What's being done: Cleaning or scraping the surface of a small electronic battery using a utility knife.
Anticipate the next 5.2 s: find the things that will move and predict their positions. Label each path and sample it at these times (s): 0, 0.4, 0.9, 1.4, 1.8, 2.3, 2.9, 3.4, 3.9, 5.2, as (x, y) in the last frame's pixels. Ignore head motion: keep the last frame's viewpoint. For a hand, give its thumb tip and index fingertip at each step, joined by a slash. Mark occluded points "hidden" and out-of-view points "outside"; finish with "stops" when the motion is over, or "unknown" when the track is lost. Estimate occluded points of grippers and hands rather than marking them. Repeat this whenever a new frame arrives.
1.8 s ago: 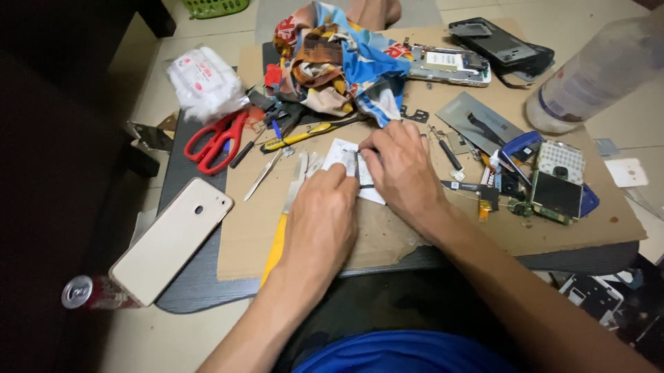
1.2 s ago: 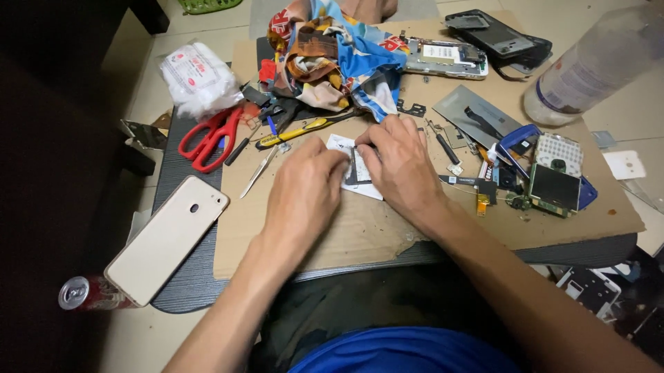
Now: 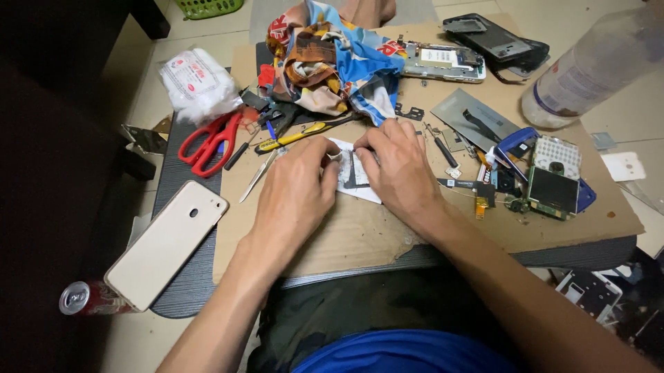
left hand: (333, 165)/(338, 154) (345, 180)/(342, 179) (329, 154)/(340, 157) (339, 177)/(336, 171) (338, 169)/(344, 173) (338, 165)/(347, 173) (342, 168)/(348, 169) (340, 178)/(341, 181) (344, 170)/(342, 174) (344, 179)/(341, 185)

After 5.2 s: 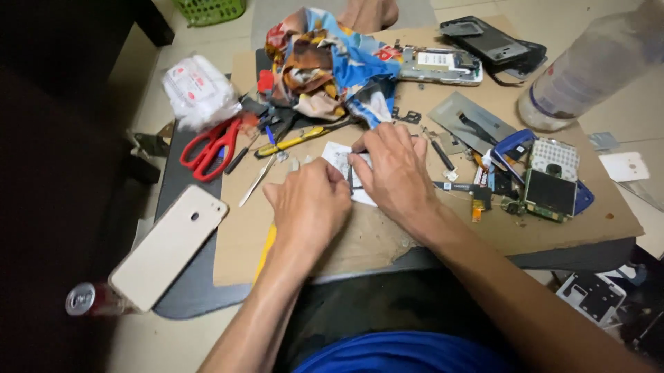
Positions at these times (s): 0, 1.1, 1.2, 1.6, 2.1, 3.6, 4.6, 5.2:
left hand: (341, 185)/(339, 190) (338, 173)/(340, 178) (340, 186)/(339, 190) (334, 175)/(335, 184) (309, 156)/(308, 151) (339, 180)/(341, 184) stops
right hand: (351, 158)/(357, 151) (351, 158)/(356, 152) (353, 158)/(357, 151) (351, 159)/(357, 152) (361, 144)/(362, 144) (355, 146)/(365, 151) stops

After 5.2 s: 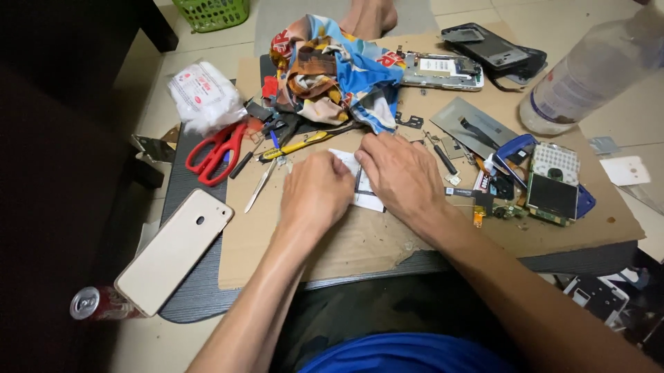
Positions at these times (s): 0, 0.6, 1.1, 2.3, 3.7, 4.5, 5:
left hand: (344, 179)/(348, 185) (341, 166)/(345, 173) (339, 176)/(342, 178) (344, 185)/(350, 192) (343, 167)/(347, 176) (343, 178)/(347, 185) (341, 166)/(347, 176)

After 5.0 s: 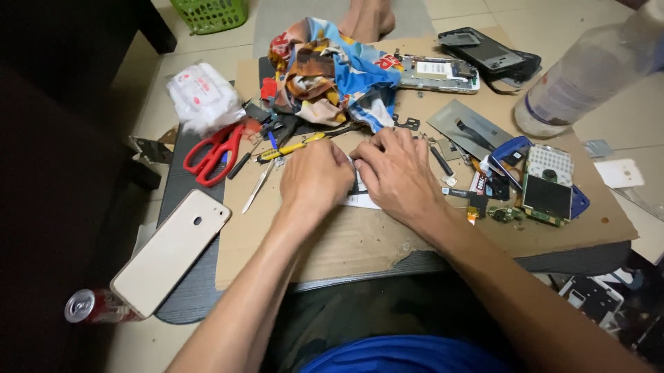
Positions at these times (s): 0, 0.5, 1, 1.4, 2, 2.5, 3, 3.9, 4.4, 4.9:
left hand: (340, 166)/(346, 176) (339, 167)/(344, 175) (339, 161)/(344, 168) (338, 157)/(343, 163) (340, 171)/(345, 180) (340, 171)/(342, 177) (342, 178)/(347, 186) (343, 191)/(345, 195) (349, 187)/(348, 190) (341, 193)/(339, 191)

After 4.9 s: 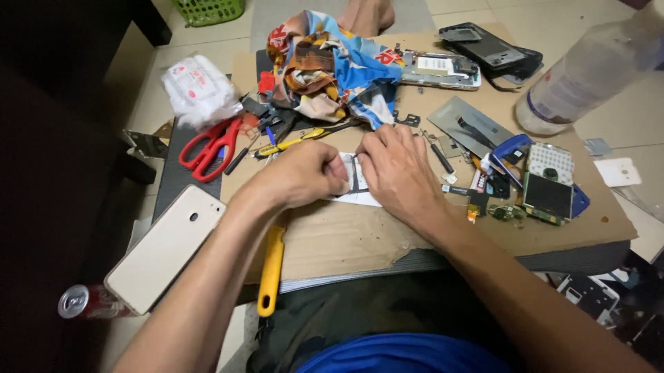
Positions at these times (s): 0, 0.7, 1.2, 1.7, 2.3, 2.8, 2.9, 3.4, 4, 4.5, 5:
left hand: (339, 189)/(338, 187) (339, 186)/(341, 185) (341, 186)/(338, 183) (351, 189)/(348, 186) (343, 188)/(343, 186) (344, 192)/(340, 188) (347, 191)/(345, 187) (353, 187)/(350, 184) (349, 186)/(343, 182) (346, 191)/(343, 186) (347, 192)/(345, 188)

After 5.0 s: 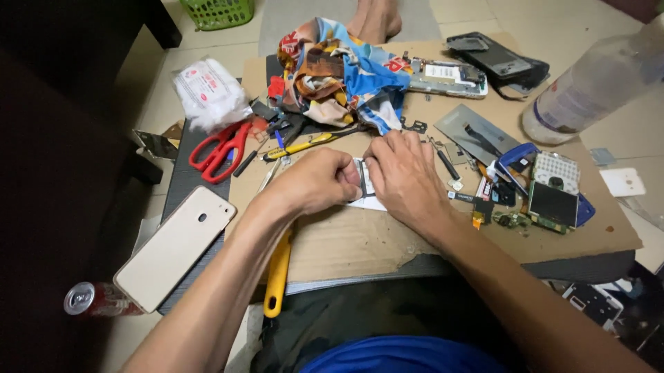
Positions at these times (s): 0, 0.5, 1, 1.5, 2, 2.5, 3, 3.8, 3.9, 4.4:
yellow-handled knife: (283, 235) (283, 235) (283, 235) (283, 235) (284, 236) (264, 201) (275, 156) (281, 148) stops
left hand: (354, 196)/(352, 191) (355, 196)/(357, 195) (345, 181)/(354, 179) (291, 155)/(296, 154) (298, 187)/(286, 184) (315, 174)/(323, 168) (347, 165)/(346, 169) (351, 171)/(345, 174) stops

